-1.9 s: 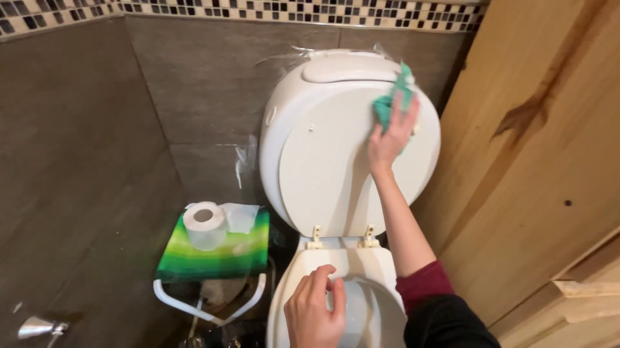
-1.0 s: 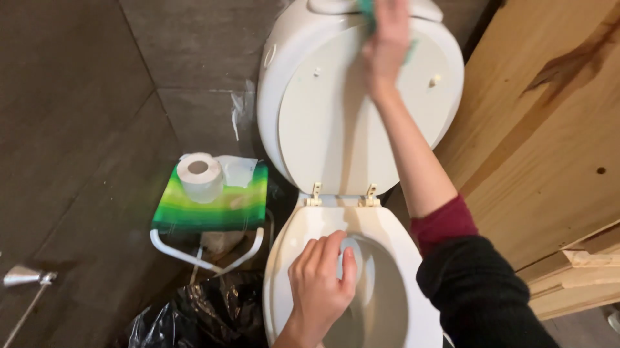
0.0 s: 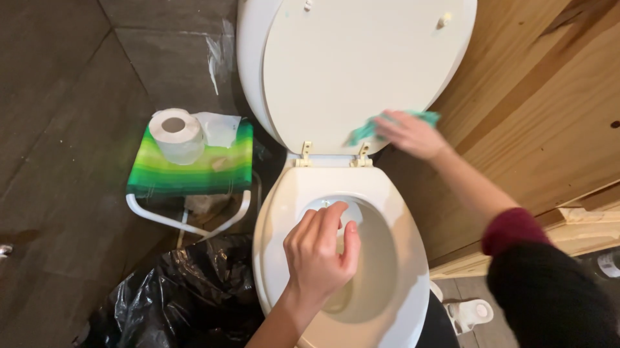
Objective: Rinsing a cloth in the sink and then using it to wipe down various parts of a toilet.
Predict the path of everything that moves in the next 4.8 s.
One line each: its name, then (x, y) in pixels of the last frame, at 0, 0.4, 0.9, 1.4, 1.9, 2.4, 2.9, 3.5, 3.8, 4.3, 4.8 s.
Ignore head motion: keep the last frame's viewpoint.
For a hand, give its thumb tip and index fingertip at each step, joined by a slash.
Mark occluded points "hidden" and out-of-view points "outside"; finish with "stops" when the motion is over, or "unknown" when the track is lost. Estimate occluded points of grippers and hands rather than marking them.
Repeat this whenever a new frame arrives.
green cleaning cloth: (390, 126) (349, 139) (344, 129) (387, 153) (378, 149) (373, 151) (369, 158) (368, 160) (373, 142) (363, 161) (364, 144)
left hand: (348, 223)/(343, 208) (365, 227)/(360, 212) (357, 223)/(354, 210) (353, 223)/(350, 212) (348, 219)/(347, 208) (353, 223)/(348, 213) (346, 215)/(341, 217) (344, 220)/(336, 227) (337, 222)/(330, 227) (342, 221)/(331, 225) (347, 222)/(336, 226)
right hand: (392, 131)/(376, 128) (346, 151)/(331, 136) (340, 143)/(330, 138) (396, 162)/(381, 145) (376, 157)/(374, 141) (369, 158)/(365, 146) (369, 157)/(366, 149) (368, 162)/(366, 151) (377, 146)/(383, 139) (368, 159)/(364, 151) (366, 150)/(368, 142)

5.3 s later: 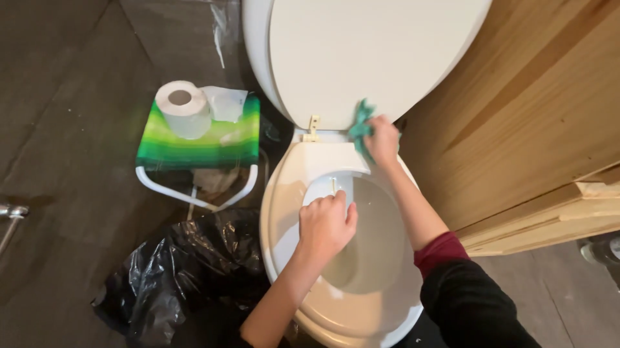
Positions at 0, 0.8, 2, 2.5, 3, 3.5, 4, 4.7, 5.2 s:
green cleaning cloth: (364, 127) (334, 103) (408, 155) (422, 223) (498, 234) (482, 222) (398, 202) (355, 282) (330, 226)
white toilet lid: (370, 43) (370, 43) (370, 43) (359, 130) (351, 187) (346, 227) (350, 224) stops
left hand: (350, 205)/(338, 209) (370, 204)/(355, 211) (363, 195)/(351, 193) unknown
right hand: (367, 135)/(366, 125) (341, 117)/(341, 101) (410, 151)/(407, 142) (427, 222)/(435, 218) (507, 236)/(519, 232) (490, 219)/(501, 213) (405, 208)/(402, 181) (381, 274)/(365, 261) (368, 211)/(363, 191)

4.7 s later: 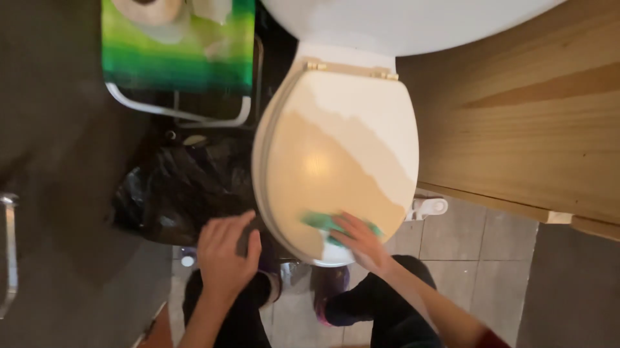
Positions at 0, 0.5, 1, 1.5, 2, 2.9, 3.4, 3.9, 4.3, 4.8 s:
green cleaning cloth: (334, 227) (322, 178) (337, 55) (384, 64) (342, 63) (367, 61) (302, 74) (297, 104) (400, 100) (390, 158)
left hand: (255, 229)/(250, 213) (271, 270)/(264, 254) (310, 307)/(299, 277) (362, 318)/(350, 289) (376, 346)/(363, 312) (332, 179)/(316, 159) (303, 193)/(292, 175) (276, 230)/(269, 213) (275, 249)/(266, 230) (276, 280)/(267, 259)
right hand: (357, 224)/(347, 212) (362, 168)/(362, 148) (363, 75)/(354, 47) (408, 73)/(406, 68) (374, 71)/(371, 71) (394, 77)/(390, 75) (313, 113)/(314, 81) (332, 143)/(326, 127) (393, 135)/(394, 108) (402, 180)/(395, 159)

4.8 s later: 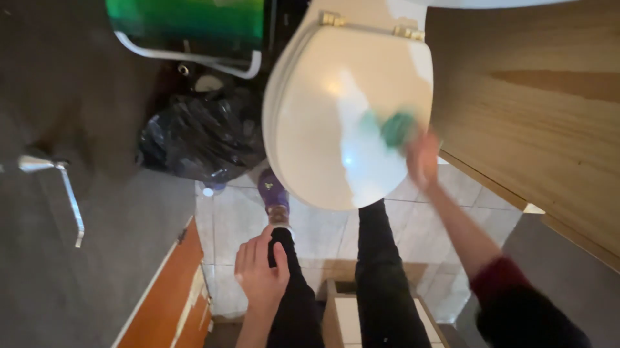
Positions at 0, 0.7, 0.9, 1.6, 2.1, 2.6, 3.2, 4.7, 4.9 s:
green cleaning cloth: (395, 130) (305, 193) (330, 84) (425, 127) (234, 180) (390, 138) (452, 301) outside outside
left hand: (277, 243)/(271, 227) (289, 247)/(280, 228) (298, 245)/(289, 226) (296, 248)/(288, 228) (245, 291)/(233, 267) outside/(260, 331) outside outside outside
right hand: (403, 152)/(400, 132) (308, 200)/(303, 196) (355, 110)/(357, 90) (417, 154)/(437, 136) (262, 214)/(265, 201) (389, 173)/(399, 151) outside outside outside

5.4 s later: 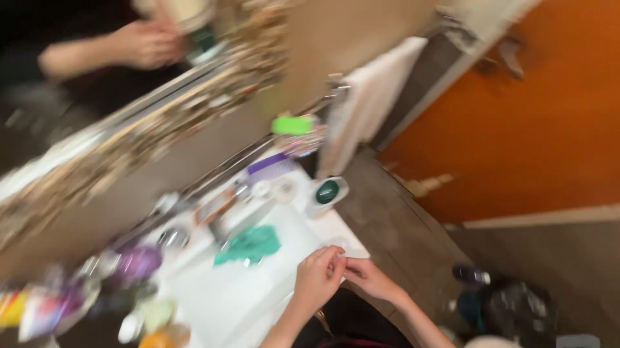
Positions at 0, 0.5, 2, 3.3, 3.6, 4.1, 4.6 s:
left hand: (343, 259)/(342, 255) (523, 310)/(518, 304) outside outside outside outside outside
right hand: (342, 274)/(335, 267) outside/(518, 335) outside outside outside outside outside

